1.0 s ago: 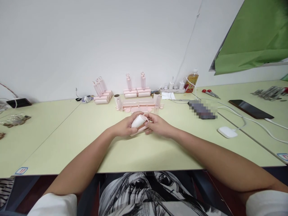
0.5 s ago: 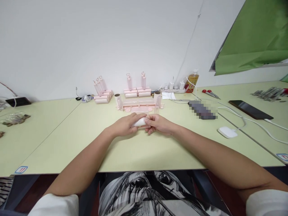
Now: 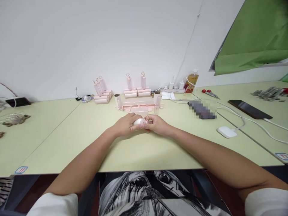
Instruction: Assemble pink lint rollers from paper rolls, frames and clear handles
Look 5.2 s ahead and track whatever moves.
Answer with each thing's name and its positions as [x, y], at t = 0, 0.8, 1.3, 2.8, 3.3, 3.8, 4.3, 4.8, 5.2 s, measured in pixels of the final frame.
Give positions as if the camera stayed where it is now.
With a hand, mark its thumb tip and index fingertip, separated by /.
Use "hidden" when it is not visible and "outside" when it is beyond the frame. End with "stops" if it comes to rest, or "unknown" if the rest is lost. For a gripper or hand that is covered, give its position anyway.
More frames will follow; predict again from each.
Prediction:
white paper roll: [139, 122] [138, 123] [139, 121] [146, 120] [146, 120] [146, 120] [145, 120] [135, 113] [138, 122]
pink roller frame: [143, 125] [142, 126] [144, 122] [144, 129] [144, 129] [143, 129] [143, 129] [136, 123] [138, 129]
left hand: [144, 126]/[143, 123] [143, 128]/[141, 122] [143, 128]/[141, 120] [149, 127]/[143, 122] [149, 127]/[143, 122] [149, 127]/[143, 122] [149, 127]/[142, 122] [140, 116]/[136, 116] [142, 126]/[135, 124]
right hand: [141, 126]/[145, 124] [140, 127]/[146, 124] [141, 123]/[144, 119] [144, 120]/[146, 118] [144, 120]/[145, 117] [144, 120]/[145, 118] [144, 120]/[145, 120] [163, 100]/[163, 98] [154, 110]/[156, 106]

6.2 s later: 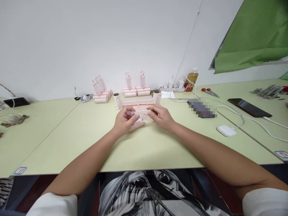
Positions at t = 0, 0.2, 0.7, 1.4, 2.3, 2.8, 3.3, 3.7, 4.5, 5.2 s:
white paper roll: [138, 121] [138, 121] [138, 121] [138, 121] [138, 121] [138, 121] [138, 121] [138, 121] [138, 121] [128, 113]
pink roller frame: [137, 125] [137, 125] [137, 125] [137, 125] [137, 125] [137, 125] [137, 125] [137, 125] [137, 125] [132, 115]
clear handle tube: [140, 112] [127, 113] [141, 112] [138, 124] [139, 129] [139, 129] [139, 124] [141, 114] [140, 119] [141, 118]
pink handle cap with loop: [152, 117] [152, 117] [150, 110] [144, 124] [143, 129] [143, 129] [142, 124] [151, 113] hidden hidden
left hand: [139, 116]/[135, 113] [134, 112]/[128, 112] [137, 116]/[129, 115] [137, 125]/[134, 125] [137, 130]/[135, 131] [137, 130]/[134, 131] [136, 125]/[135, 126] [138, 119]/[134, 114] [142, 123]/[140, 118] [131, 113]/[133, 112]
right hand: [147, 114]/[145, 112] [150, 118]/[152, 118] [152, 106]/[153, 111] [143, 127]/[145, 129] [144, 132]/[147, 134] [142, 131]/[147, 135] [141, 122]/[147, 130] [149, 112]/[154, 118] [144, 121]/[144, 122] [145, 118]/[144, 121]

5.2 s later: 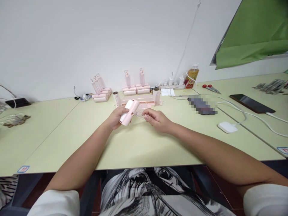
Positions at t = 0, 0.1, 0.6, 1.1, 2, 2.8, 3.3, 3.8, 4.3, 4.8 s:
white paper roll: [126, 110] [126, 110] [126, 110] [128, 111] [130, 113] [135, 103] [128, 118] [134, 107] [136, 106] [136, 106]
pink roller frame: [131, 113] [131, 112] [131, 113] [133, 115] [134, 117] [140, 107] [134, 120] [139, 111] [140, 110] [141, 109]
clear handle tube: [141, 116] [141, 116] [140, 116] [140, 118] [140, 121] [146, 112] [141, 122] [144, 116] [145, 116] [147, 119]
translucent pink roller cover: [139, 112] [139, 112] [139, 112] [139, 112] [139, 112] [139, 112] [139, 112] [128, 100] [132, 102] [135, 104]
left hand: [130, 110]/[132, 109] [129, 110]/[131, 109] [129, 111]/[131, 106] [133, 114]/[134, 109] [135, 116]/[135, 111] unknown
right hand: [144, 116]/[144, 118] [145, 116]/[144, 119] [144, 117]/[144, 120] [143, 119]/[143, 123] [139, 120]/[144, 125] [145, 112]/[149, 119] [141, 123]/[145, 127] [144, 116]/[148, 121] [144, 115]/[147, 120] [143, 113]/[146, 119]

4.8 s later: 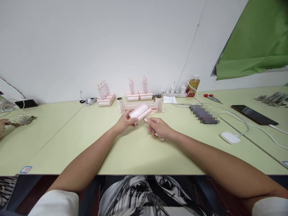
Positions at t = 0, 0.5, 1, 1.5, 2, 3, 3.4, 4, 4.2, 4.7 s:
white paper roll: [139, 112] [133, 107] [145, 97] stops
pink roller frame: [144, 115] [135, 110] [145, 100] stops
clear handle tube: [149, 125] [146, 104] [146, 90] stops
pink handle cap with loop: [161, 137] [154, 101] [146, 83] stops
translucent pink roller cover: [138, 110] [133, 106] [145, 97] stops
white paper roll: [159, 102] [159, 102] [159, 102] [159, 102] [159, 102] [158, 103] [153, 88] [135, 116] [136, 117] [137, 119]
left hand: [138, 119]/[137, 110] [123, 103]/[132, 109] [136, 112]/[137, 117] [138, 116]/[137, 119] [139, 118]/[137, 121] [139, 121]/[139, 123] [138, 116]/[138, 119] [140, 119]/[138, 114] [141, 121]/[139, 118] [142, 123]/[139, 120]
right hand: [146, 119]/[148, 125] [146, 103]/[146, 102] [146, 87]/[148, 87] [146, 88]/[148, 87] [155, 88]/[158, 89] [156, 104]/[156, 101] [156, 85]/[155, 82] [151, 118]/[148, 114] [150, 119]/[149, 117] [150, 118]/[149, 117]

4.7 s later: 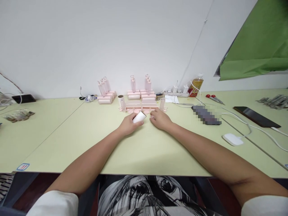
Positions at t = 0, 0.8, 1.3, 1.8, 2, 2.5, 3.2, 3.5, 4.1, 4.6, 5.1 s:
white paper roll: [139, 118] [141, 120] [144, 123] [147, 123] [147, 124] [146, 122] [137, 115] [133, 120] [135, 117] stops
pink round end cap: [151, 115] [149, 117] [151, 120] [153, 122] hidden hidden hidden hidden hidden hidden hidden
pink round end cap: [147, 113] [147, 113] hidden hidden hidden hidden hidden hidden hidden [151, 117] [149, 120]
left hand: [143, 122]/[140, 119] [144, 125]/[143, 120] [146, 129]/[147, 121] [148, 130]/[149, 121] [149, 131]/[150, 122] [148, 128]/[149, 121] [140, 117]/[137, 106] [135, 112]/[129, 111] [131, 111]/[129, 112] stops
right hand: [151, 117]/[150, 116] [150, 119]/[149, 116] [147, 117]/[147, 113] [152, 108]/[147, 110] [152, 109]/[146, 110] [157, 105]/[147, 106] [145, 120]/[144, 112] [149, 119]/[147, 116] [151, 122]/[150, 122] [150, 117]/[152, 120] [149, 121]/[151, 121]

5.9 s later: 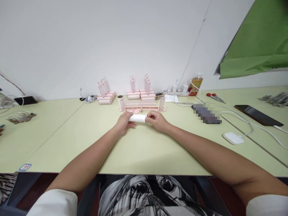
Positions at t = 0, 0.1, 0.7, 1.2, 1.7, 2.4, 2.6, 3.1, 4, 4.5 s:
pink round end cap: [147, 118] [147, 118] [147, 117] [147, 117] [143, 112] [148, 118] hidden hidden hidden hidden
pink roller frame: [150, 108] [150, 108] [150, 108] [150, 108] [150, 108] [150, 108] [150, 108] [150, 108] [148, 115] [147, 118]
left hand: [133, 113]/[133, 114] [133, 113]/[133, 114] [133, 113]/[134, 114] [133, 113]/[134, 113] [130, 111]/[132, 110] [141, 124]/[144, 115] [143, 131]/[148, 116] [143, 124]/[143, 116] [144, 128]/[142, 115] [146, 130]/[141, 111]
right hand: [145, 119]/[149, 120] [146, 119]/[149, 120] [147, 117]/[148, 119] [147, 117]/[148, 119] [145, 119]/[145, 112] [147, 116]/[147, 115] [146, 117]/[145, 115] [154, 115]/[156, 110] [152, 114]/[151, 113] [148, 124]/[144, 116]

